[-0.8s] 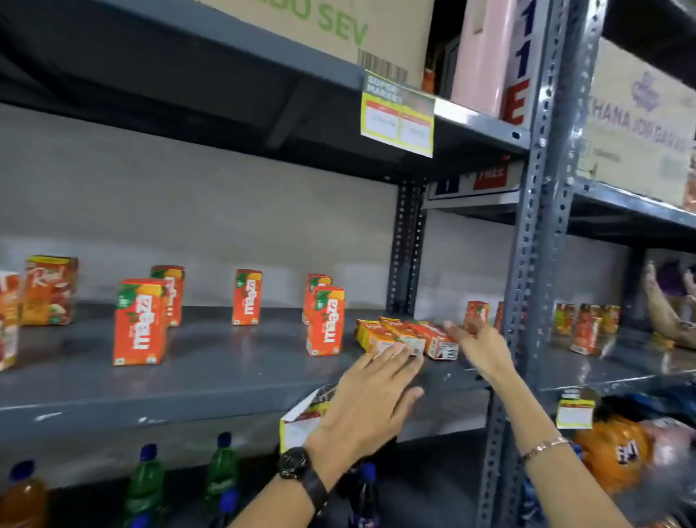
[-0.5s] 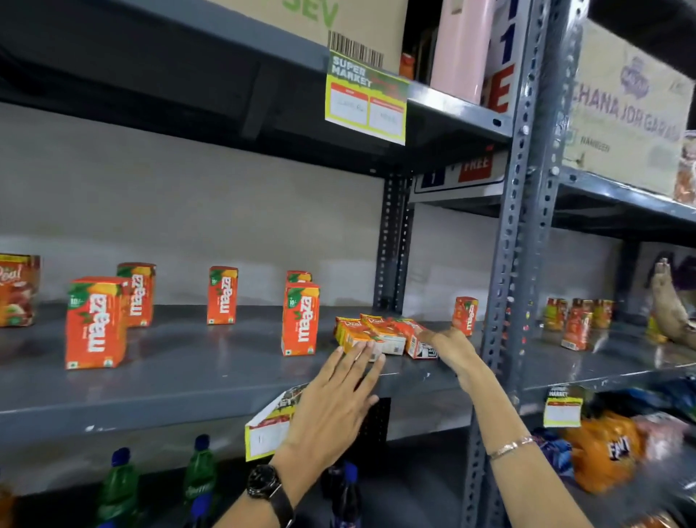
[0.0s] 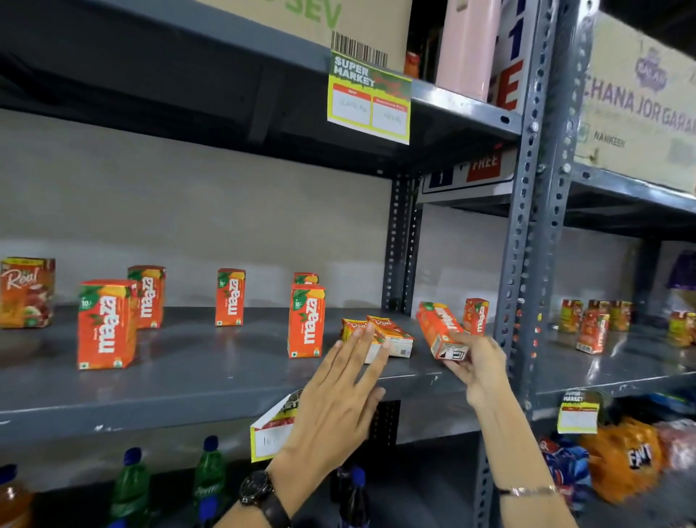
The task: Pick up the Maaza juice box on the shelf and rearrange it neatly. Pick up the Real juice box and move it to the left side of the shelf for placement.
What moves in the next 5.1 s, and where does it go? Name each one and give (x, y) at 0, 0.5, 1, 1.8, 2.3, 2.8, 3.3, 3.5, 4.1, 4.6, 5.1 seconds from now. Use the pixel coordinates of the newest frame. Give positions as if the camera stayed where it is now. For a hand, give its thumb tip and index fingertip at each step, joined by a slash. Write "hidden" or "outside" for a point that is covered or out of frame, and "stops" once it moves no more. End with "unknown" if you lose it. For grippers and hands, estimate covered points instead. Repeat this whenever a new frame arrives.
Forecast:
red Maaza juice box: (443, 331) (360, 273) (212, 314) (205, 321) stops
orange Real juice box: (391, 336) (391, 336) (391, 336) (391, 336) (392, 336) (393, 298) outside outside outside outside outside
left hand: (379, 386)/(382, 337) (214, 377)/(200, 322) (156, 398)/(137, 343) (334, 376)/(315, 323) (331, 383)/(319, 337) (286, 376)/(278, 330) outside outside outside outside (340, 416)/(343, 386)
right hand: (447, 337)/(461, 334) (328, 302)/(351, 274) (197, 342)/(222, 305) (402, 314)/(414, 288) (383, 335)/(383, 315) (381, 318)/(410, 260) outside outside outside outside (368, 308)/(382, 275)

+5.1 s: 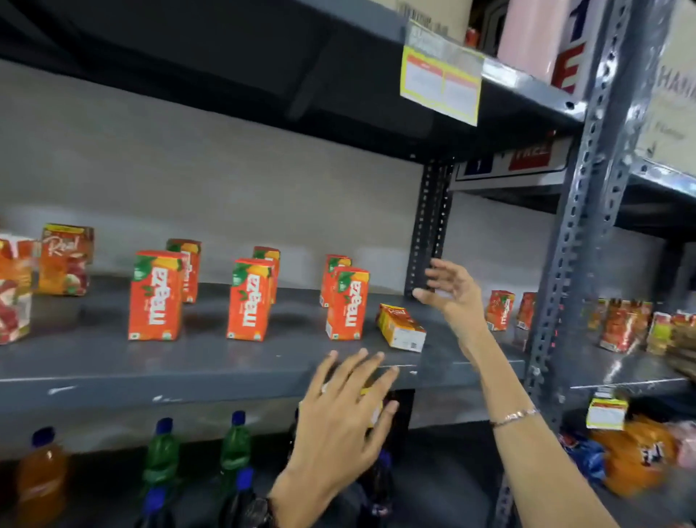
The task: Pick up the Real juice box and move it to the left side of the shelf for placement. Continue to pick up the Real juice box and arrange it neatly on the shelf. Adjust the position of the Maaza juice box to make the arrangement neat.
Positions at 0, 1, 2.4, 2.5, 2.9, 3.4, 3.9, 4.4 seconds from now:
orange Real juice box: (400, 328) (414, 292) outside outside outside outside outside outside
left hand: (392, 399)/(393, 371) (360, 387)/(355, 356) outside outside outside outside outside (159, 309)/(155, 259)
right hand: (412, 295)/(428, 262) (408, 297)/(424, 242) outside outside outside outside outside (260, 306)/(267, 275)

